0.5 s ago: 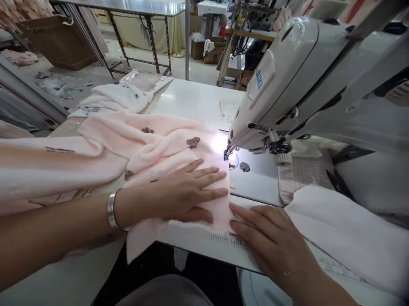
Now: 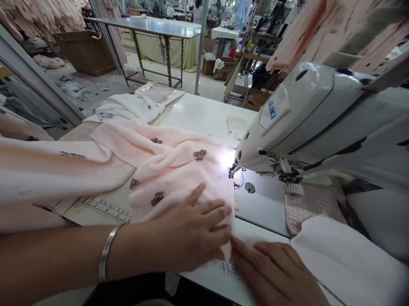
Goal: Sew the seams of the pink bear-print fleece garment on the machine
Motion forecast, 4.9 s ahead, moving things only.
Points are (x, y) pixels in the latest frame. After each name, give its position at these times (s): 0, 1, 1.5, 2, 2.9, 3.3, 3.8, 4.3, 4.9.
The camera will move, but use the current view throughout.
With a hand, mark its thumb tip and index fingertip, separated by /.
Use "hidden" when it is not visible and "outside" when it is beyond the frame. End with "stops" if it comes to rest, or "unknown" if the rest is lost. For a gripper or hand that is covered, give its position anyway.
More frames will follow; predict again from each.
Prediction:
pink bear-print fleece garment: (144, 170) (139, 166) (111, 177) (68, 181) (125, 164) (122, 163) (126, 178) (126, 166) (125, 169)
left hand: (224, 251)/(231, 230) (220, 263)/(222, 238) (224, 219)/(214, 214) outside (208, 173)/(212, 180) (223, 174)/(223, 176) (219, 237)/(220, 213) (227, 211)/(234, 187) (231, 213)/(223, 196)
right hand: (251, 273)/(231, 255) (228, 255)/(216, 243) (226, 274)/(237, 274) outside/(210, 253) (240, 296)/(236, 269) (215, 221)/(227, 221) (233, 190)/(230, 191) (251, 187)/(254, 185) (251, 184)/(255, 182)

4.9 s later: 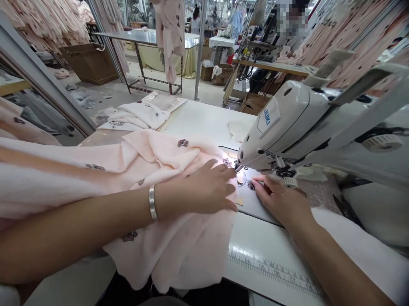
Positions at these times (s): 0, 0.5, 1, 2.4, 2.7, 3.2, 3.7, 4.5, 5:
pink bear-print fleece garment: (141, 170) (150, 170) (153, 167) (157, 153) (154, 154) (155, 156) (156, 151) stops
left hand: (237, 207)/(229, 193) (232, 202)/(223, 200) (230, 186)/(227, 186) (225, 175)/(228, 175) (223, 180)/(225, 179) (227, 189)/(228, 185) (229, 179)/(236, 163) (230, 182)/(228, 187) (230, 181)/(226, 187)
right hand: (254, 182)/(258, 181) (256, 182)/(257, 177) (256, 184)/(255, 178) (243, 192)/(236, 182) (232, 187)/(230, 189) (239, 194)/(236, 196) (236, 190)/(229, 184) (239, 196)/(231, 190) (240, 195)/(232, 188)

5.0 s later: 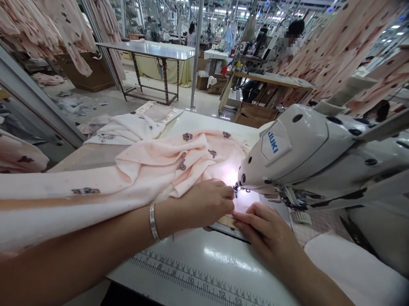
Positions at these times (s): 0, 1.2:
pink bear-print fleece garment: (147, 170) (148, 186)

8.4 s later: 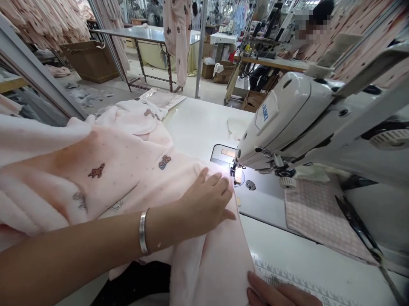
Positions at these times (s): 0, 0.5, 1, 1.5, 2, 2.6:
pink bear-print fleece garment: (121, 174) (120, 171) (124, 175) (131, 174) (129, 175) (126, 173)
plain pale pink fabric piece: (214, 251) (209, 242) (211, 256) (217, 237) (215, 249) (207, 242)
left hand: (237, 211)/(233, 190) (234, 201)/(235, 182) (233, 223)/(232, 209) (224, 237)/(229, 211) (238, 236)/(236, 207) (229, 235)/(231, 199)

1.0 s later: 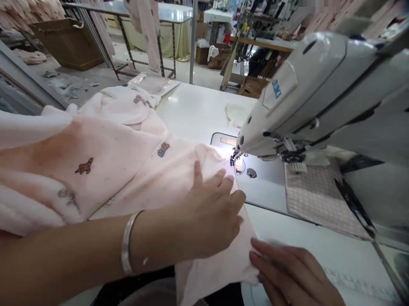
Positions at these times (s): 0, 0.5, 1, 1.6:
plain pale pink fabric piece: (214, 247) (220, 227) (218, 239) (209, 233)
left hand: (235, 212)/(234, 199) (227, 228)/(231, 201) (242, 225)/(238, 196) (232, 225)/(232, 189)
right hand: (267, 272)/(252, 257) (281, 268)/(259, 255) (275, 261)/(257, 253) (271, 265)/(247, 249)

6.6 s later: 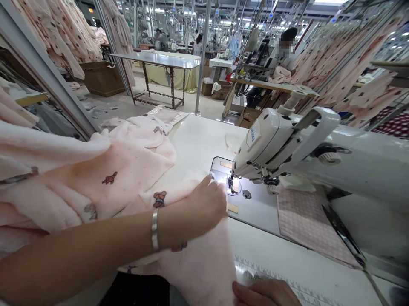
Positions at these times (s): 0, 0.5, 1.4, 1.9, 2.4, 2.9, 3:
pink bear-print fleece garment: (128, 187) (130, 184) (132, 194) (135, 184) stops
left hand: (227, 210)/(221, 199) (237, 216)/(233, 190) (234, 251)/(237, 251) (225, 236)/(224, 227) (229, 209)/(228, 211) (229, 224)/(226, 219) (228, 235)/(225, 223)

